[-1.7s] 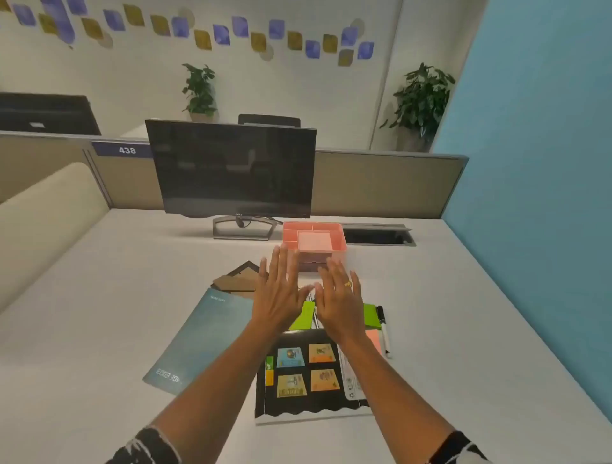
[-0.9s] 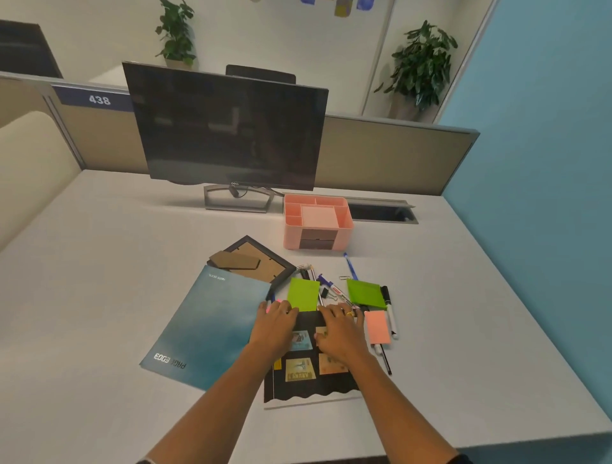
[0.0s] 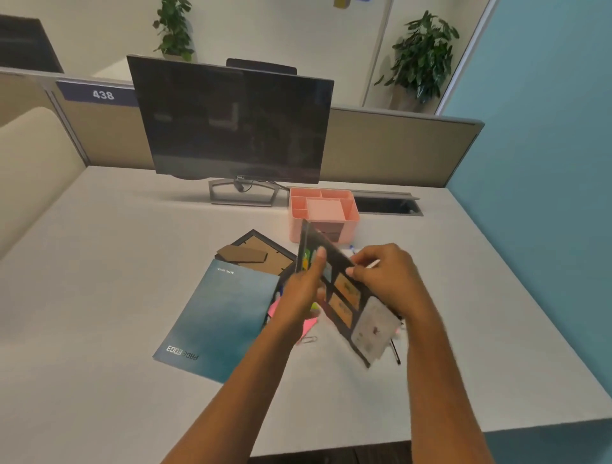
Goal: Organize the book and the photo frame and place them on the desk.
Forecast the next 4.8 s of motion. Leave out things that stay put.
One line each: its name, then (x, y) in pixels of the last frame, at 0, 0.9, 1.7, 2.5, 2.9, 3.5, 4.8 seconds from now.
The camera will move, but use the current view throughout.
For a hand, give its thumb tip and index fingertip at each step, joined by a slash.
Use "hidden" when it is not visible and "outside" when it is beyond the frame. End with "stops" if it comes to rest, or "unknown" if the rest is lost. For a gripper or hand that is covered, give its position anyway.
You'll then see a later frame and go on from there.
book with orange-white fish cover and black back: (342, 297) (420, 298) (442, 295) stops
teal notebook: (220, 318) (220, 318) (220, 318) (220, 318) (220, 318) (220, 318) (283, 266)
left hand: (325, 251)/(330, 269) (395, 292)/(406, 289) (424, 299)/(421, 291) (413, 292)/(398, 272) (318, 295)/(307, 275) (264, 316)/(250, 299) (253, 240)/(258, 236)
right hand: (348, 264)/(347, 262) (453, 306)/(447, 303) (475, 303)/(473, 300) (430, 296)/(438, 286) (359, 298)/(364, 285) (285, 306)/(284, 293) (310, 275)/(302, 280)

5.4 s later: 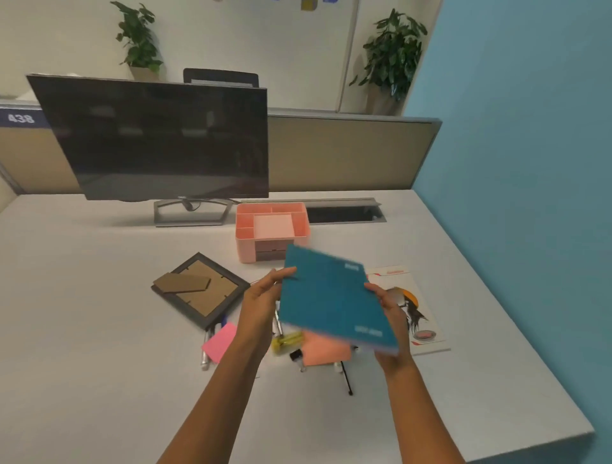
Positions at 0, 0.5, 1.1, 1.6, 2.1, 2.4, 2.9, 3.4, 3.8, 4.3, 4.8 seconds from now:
book with orange-white fish cover and black back: (411, 311) hidden hidden hidden (429, 237) (430, 247) hidden hidden hidden hidden hidden
teal notebook: (335, 298) (388, 309) (397, 316) (395, 315) (412, 287) (417, 281) (407, 278) (389, 288) (378, 270) (375, 263) (376, 264)
left hand: (286, 285)/(297, 272) (347, 305)/(352, 297) (386, 311)/(372, 309) (377, 298)/(364, 301) (379, 280)/(386, 276) (380, 278)/(390, 269) (368, 276)/(371, 267) (355, 274)/(353, 274) (349, 262)/(348, 264) (348, 254)/(347, 256) (350, 253)/(345, 258)
right hand: (365, 302)/(363, 289) (425, 297)/(420, 288) (429, 302)/(425, 292) (416, 302)/(427, 300) (436, 284)/(443, 273) (442, 286)/(444, 274) (442, 285)/(444, 279) (427, 281)/(422, 281) (411, 261)/(406, 263) (406, 256)/(401, 260) (401, 255)/(404, 257)

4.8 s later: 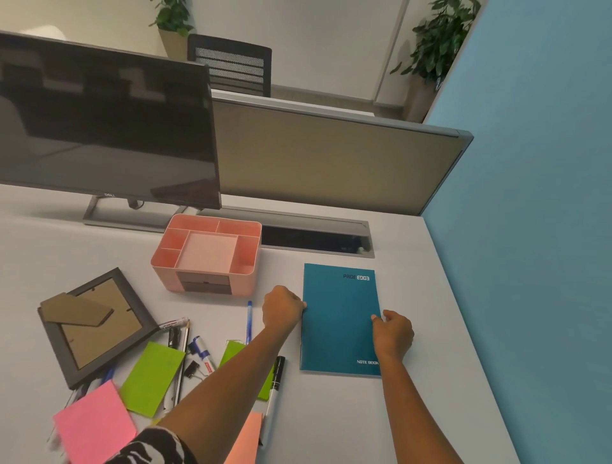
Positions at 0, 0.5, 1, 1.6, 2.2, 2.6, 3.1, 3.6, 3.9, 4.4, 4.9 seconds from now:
brown photo frame with donut picture: (98, 325) (98, 325) (98, 325) (92, 322) (85, 329) (13, 286) (15, 308) (50, 272) (64, 250) (77, 240) (76, 243)
left hand: (306, 301)/(300, 306) (259, 314)/(262, 303) (114, 349)/(127, 341) (69, 383)/(74, 347) (41, 400)/(69, 357) outside outside outside/(34, 251) (23, 216)/(54, 229) (42, 211)/(66, 221) (41, 218)/(66, 226)
right hand: (376, 315)/(381, 316) (312, 323)/(321, 310) (185, 341)/(188, 327) (121, 333)/(145, 313) (116, 329)/(140, 332) (54, 238)/(67, 271) (38, 264)/(29, 282) (69, 248)/(70, 257) (82, 231)/(84, 239) (107, 230)/(92, 234) (104, 233)/(94, 237)

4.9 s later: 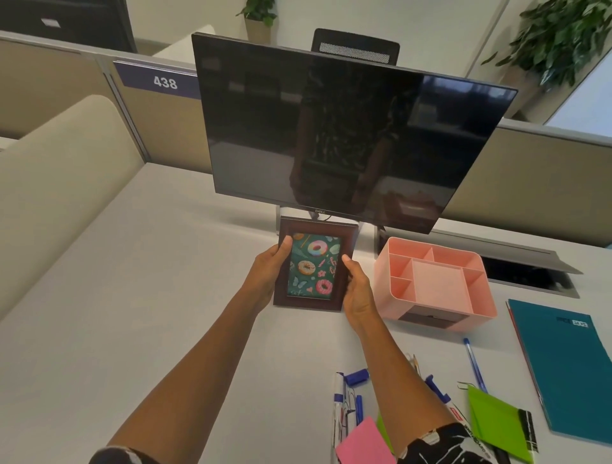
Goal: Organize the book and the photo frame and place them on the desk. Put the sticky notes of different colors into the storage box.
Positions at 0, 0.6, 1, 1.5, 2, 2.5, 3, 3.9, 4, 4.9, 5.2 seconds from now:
pink sticky notes: (364, 447) (364, 447) (364, 447) (364, 447) (364, 456) (392, 382) (432, 254) (407, 247) (406, 248) (415, 250) (415, 250)
left hand: (291, 240)/(302, 246) (282, 273)/(270, 267) (297, 346)/(287, 334) (362, 427)/(348, 403) (359, 451)/(347, 437) (394, 371)/(395, 375) (427, 235)/(425, 232) (393, 231)/(391, 232) (390, 234)/(388, 234) (411, 251)/(410, 245) (414, 329)/(413, 327)
right hand: (343, 257)/(331, 260) (340, 282)/(346, 276) (346, 337)/(357, 319) (371, 425)/(369, 397) (378, 436)/(364, 415) (422, 379)/(421, 373) (470, 249)/(465, 241) (434, 239)/(430, 236) (434, 240)/(428, 236) (445, 260)/(446, 251) (452, 323)/(449, 315)

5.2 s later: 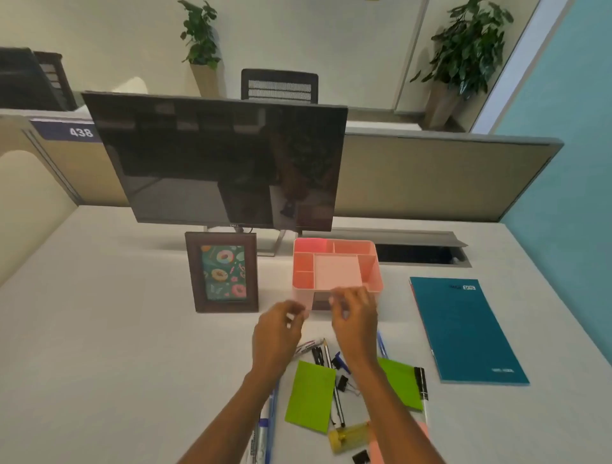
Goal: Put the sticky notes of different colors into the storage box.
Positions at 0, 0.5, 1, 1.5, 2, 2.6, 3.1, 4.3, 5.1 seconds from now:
green sticky notes: (311, 396) (315, 399) (319, 398) (311, 357) (316, 275) (314, 232) (314, 244) stops
green sticky notes: (402, 383) (402, 383) (402, 383) (402, 383) (402, 383) (402, 383) (402, 383) (402, 383) (375, 388)
left hand: (305, 310)/(305, 309) (296, 390)/(295, 377) (297, 384)/(295, 373) (300, 345)/(289, 332) (295, 268)/(295, 261) (294, 229)/(295, 227) (300, 240)/(294, 238) (325, 287)/(324, 284) (369, 370)/(375, 357)
right hand: (334, 299)/(331, 292) (326, 390)/(333, 398) (332, 385)/(334, 388) (328, 350)/(327, 351) (335, 266)/(334, 266) (330, 228)/(331, 227) (331, 243)/(331, 249) (394, 329)/(394, 331) (375, 377)/(370, 376)

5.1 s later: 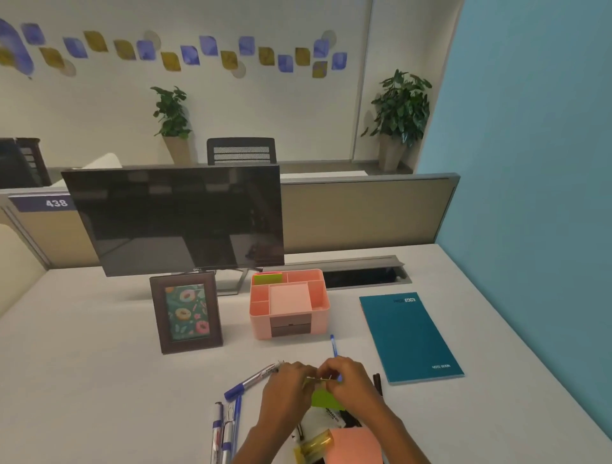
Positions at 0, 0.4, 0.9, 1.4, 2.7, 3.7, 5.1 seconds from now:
green sticky notes: (325, 395) (302, 351) (275, 293) (267, 264) (269, 278) stops
orange sticky notes: (354, 447) (354, 447) hidden hidden hidden (361, 456) (350, 383)
left hand: (316, 376)/(322, 365) (286, 350)/(288, 349) (259, 295)/(260, 290) (252, 265)/(254, 264) (252, 274)/(251, 272) (350, 450)/(350, 415) (334, 375)/(338, 372)
right hand: (321, 382)/(314, 380) (318, 346)/(318, 334) (286, 281)/(287, 277) (278, 253)/(279, 251) (293, 268)/(290, 269) (381, 417)/(369, 405) (366, 379)/(369, 363)

